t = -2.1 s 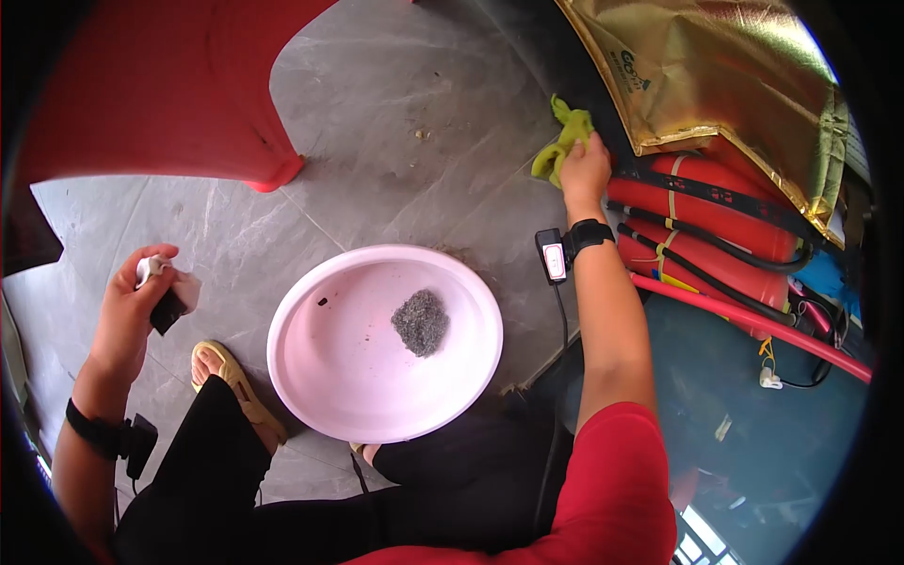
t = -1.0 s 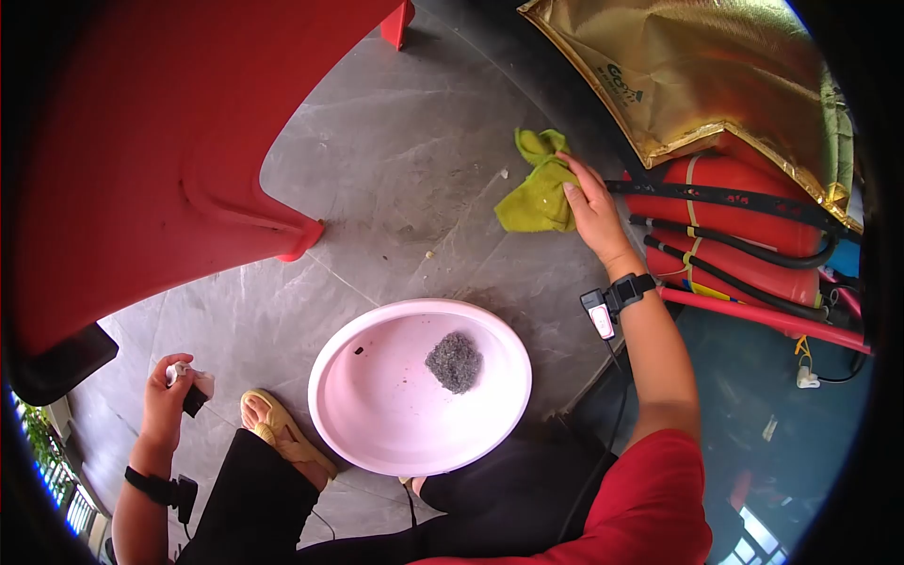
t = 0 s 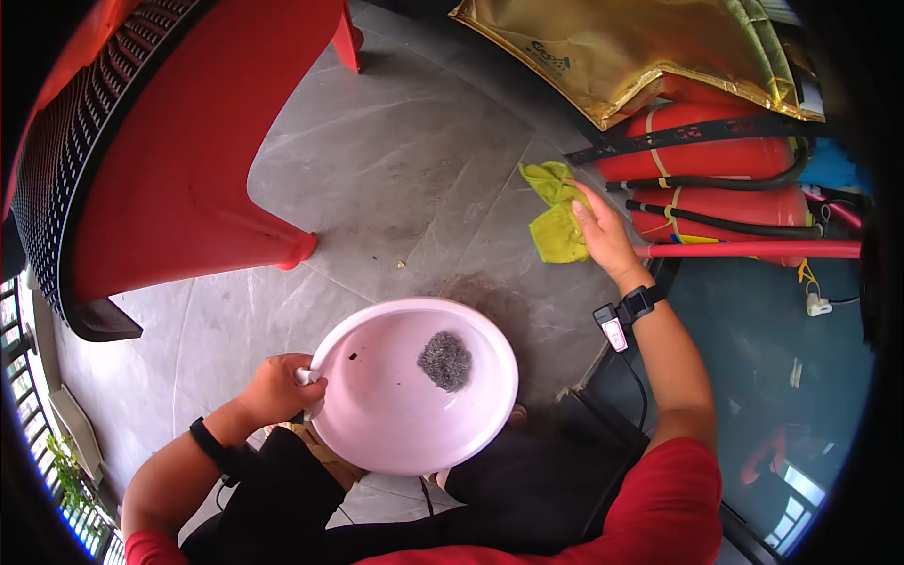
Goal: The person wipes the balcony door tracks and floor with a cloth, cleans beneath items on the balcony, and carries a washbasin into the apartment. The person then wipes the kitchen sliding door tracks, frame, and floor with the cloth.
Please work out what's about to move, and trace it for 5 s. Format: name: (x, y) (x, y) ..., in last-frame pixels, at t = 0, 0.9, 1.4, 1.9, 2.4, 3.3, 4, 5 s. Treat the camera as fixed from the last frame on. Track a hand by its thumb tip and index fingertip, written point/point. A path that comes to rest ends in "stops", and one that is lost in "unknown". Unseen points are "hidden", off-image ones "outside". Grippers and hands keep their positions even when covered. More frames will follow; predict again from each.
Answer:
green cleaning cloth: (558, 215) (427, 183) (354, 269) (414, 369) (525, 279) (501, 396) (504, 274) (418, 153)
pink washbasin with steel wool: (412, 386) (176, 379) (183, 366) (189, 364) (265, 373) (330, 363) (292, 363) (303, 360)
small black scraper with white wipe: (304, 381) (176, 464) (192, 452) (191, 454) (200, 450) (240, 433) (219, 427) (223, 422)
left hand: (319, 384)/(313, 373) (164, 445)/(166, 441) (180, 433)/(182, 431) (180, 434)/(182, 432) (204, 432)/(209, 429) (247, 412)/(252, 409) (223, 407)/(232, 403) (230, 410)/(236, 405)
right hand: (572, 210)/(565, 188) (457, 213)/(434, 180) (371, 321)/(350, 278) (442, 383)/(434, 382) (543, 323)/(530, 285) (553, 352)/(501, 315) (488, 325)/(496, 282) (428, 208)/(411, 184)

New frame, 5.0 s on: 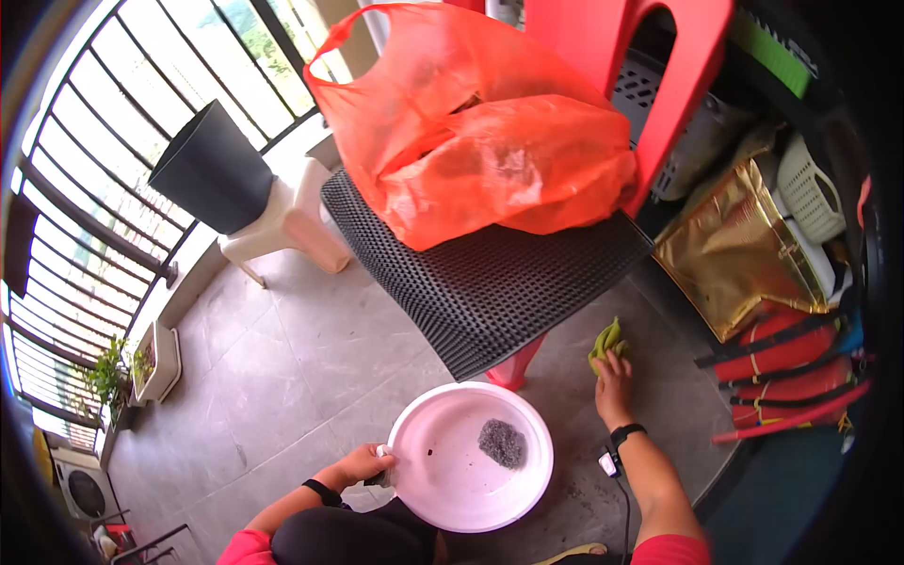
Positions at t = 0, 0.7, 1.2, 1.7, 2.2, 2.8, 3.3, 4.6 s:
green cleaning cloth: (607, 343) (574, 379) (582, 354) (655, 439) (670, 496) (679, 557) outside (524, 244)
pink washbasin with steel wool: (469, 456) (384, 414) (291, 386) (289, 391) (291, 376) (290, 410) (218, 451) (346, 157)
small black scraper with white wipe: (380, 466) (321, 459) (289, 453) (298, 459) (302, 445) (276, 497) (177, 531) (276, 193)
left hand: (396, 461)/(398, 461) (329, 448)/(336, 445) (281, 441)/(284, 441) (286, 445)/(290, 446) (291, 431)/(295, 432) (268, 477)/(273, 477) (175, 507)/(183, 509) (283, 180)/(287, 186)
right hand: (602, 382)/(598, 363) (593, 361)/(578, 326) (619, 302)/(585, 293) (676, 352)/(649, 344) (709, 404)/(689, 400) (703, 521)/(687, 530) outside (537, 236)/(552, 243)

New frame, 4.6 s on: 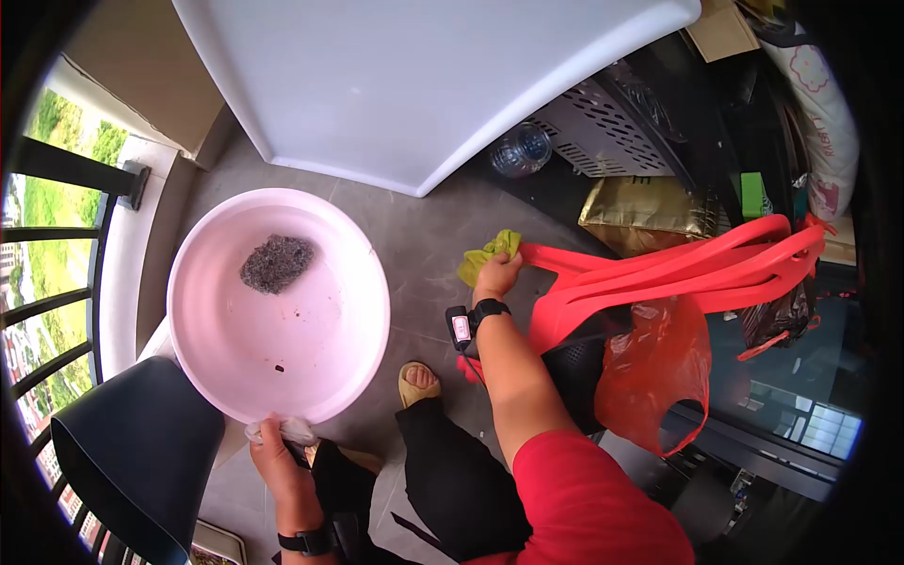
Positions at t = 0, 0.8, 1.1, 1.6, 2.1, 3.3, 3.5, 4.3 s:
green cleaning cloth: (489, 258) (421, 262) (462, 216) (383, 248) (333, 219) (341, 332) (368, 317) (260, 334)
pink washbasin with steel wool: (278, 307) (265, 283) (251, 287) (234, 285) (229, 285) (248, 285) (248, 293) (239, 306)
small black scraper with white wipe: (290, 438) (263, 411) (258, 405) (253, 396) (252, 393) (268, 394) (275, 394) (267, 383)
left hand: (270, 416)/(274, 412) (243, 394)/(246, 390) (239, 392)/(242, 388) (233, 384)/(234, 380) (234, 381)/(233, 379) (249, 382)/(252, 380) (254, 379)/(259, 378) (249, 371)/(259, 365)
right hand: (505, 253)/(512, 248) (433, 270)/(437, 258) (444, 234)/(453, 221) (392, 266)/(390, 255) (329, 244)/(324, 228) (359, 342)/(347, 336) (362, 305)/(353, 300) (290, 365)/(286, 335)

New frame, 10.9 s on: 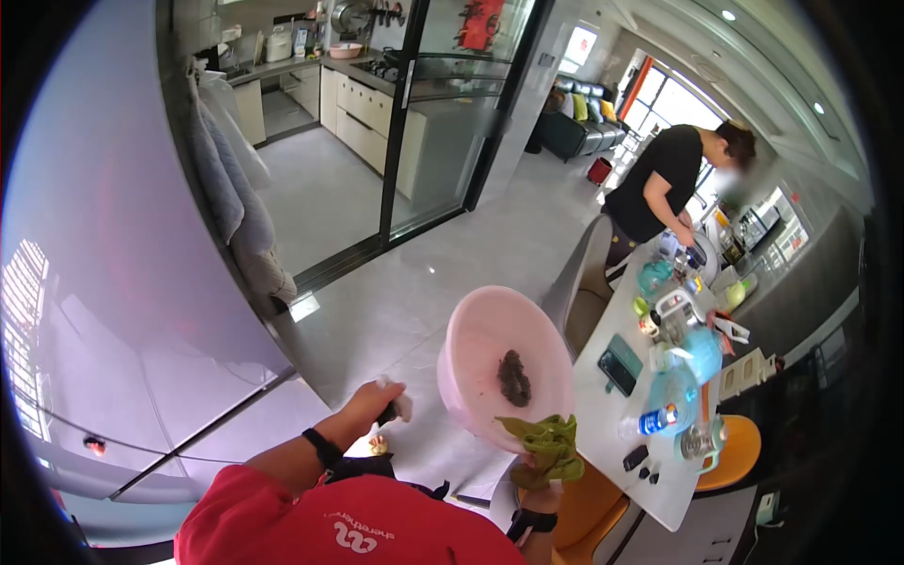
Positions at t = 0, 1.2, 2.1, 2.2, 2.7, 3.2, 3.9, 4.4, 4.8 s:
green cleaning cloth: (545, 448) (423, 174) (328, 179) (326, 183) (325, 238) (275, 276) (317, 255) (315, 276) (374, 245)
pink washbasin with steel wool: (506, 370) (377, 171) (304, 220) (307, 230) (320, 297) (326, 314) stops
small black scraper with white wipe: (394, 405) (340, 212) (311, 237) (315, 245) (325, 313) (331, 327) stops
left hand: (402, 384)/(402, 395) (328, 196)/(342, 205) (304, 230)/(302, 239) (308, 238)/(307, 247) (319, 308)/(319, 315) (325, 324)/(324, 331) stops
right hand: (557, 471)/(556, 441) (427, 162)/(417, 167) (323, 171)/(321, 180) (322, 174)/(320, 182) (320, 230)/(320, 236) (284, 283)/(275, 277) (325, 255)/(317, 253) (328, 274)/(320, 277) (384, 246)/(375, 247)

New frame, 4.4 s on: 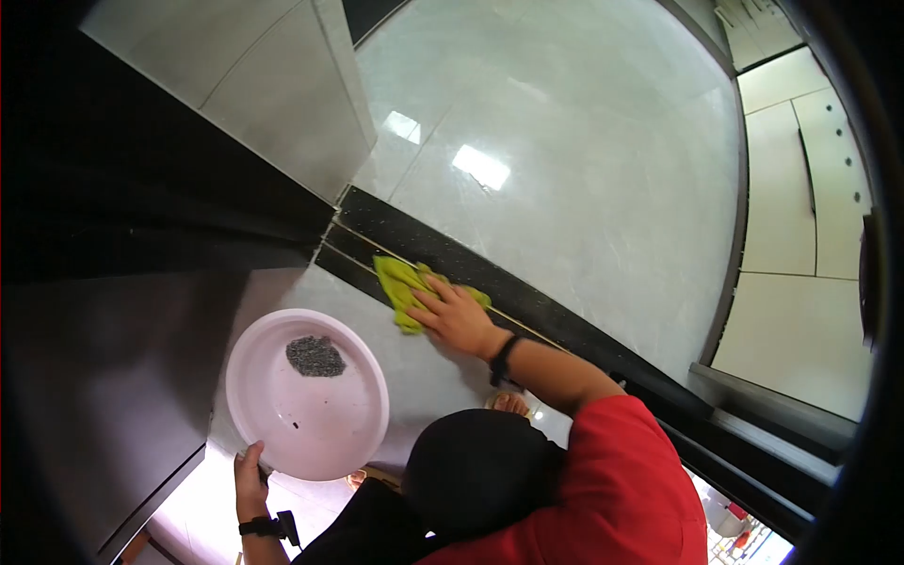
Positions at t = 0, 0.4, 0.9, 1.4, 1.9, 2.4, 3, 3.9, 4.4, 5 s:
green cleaning cloth: (411, 291) (573, 381) (633, 352) (534, 343) (584, 338) (485, 270) (598, 344) (454, 254) (345, 198) (459, 277)
left hand: (259, 445)/(258, 433) (254, 446)/(254, 436) (254, 446)/(256, 437) (256, 447)/(256, 436) (259, 452)/(260, 439) (260, 451)/(260, 440) (259, 450)/(259, 439) (266, 453)/(267, 444) stops
right hand: (431, 328)/(411, 310) (575, 409)/(567, 390) (632, 347)/(638, 346) (547, 361)/(553, 347) (557, 348)/(585, 325) (459, 296)/(469, 268) (617, 326)/(624, 327) (436, 268)/(439, 234) (330, 232)/(328, 200) (474, 267)/(468, 252)

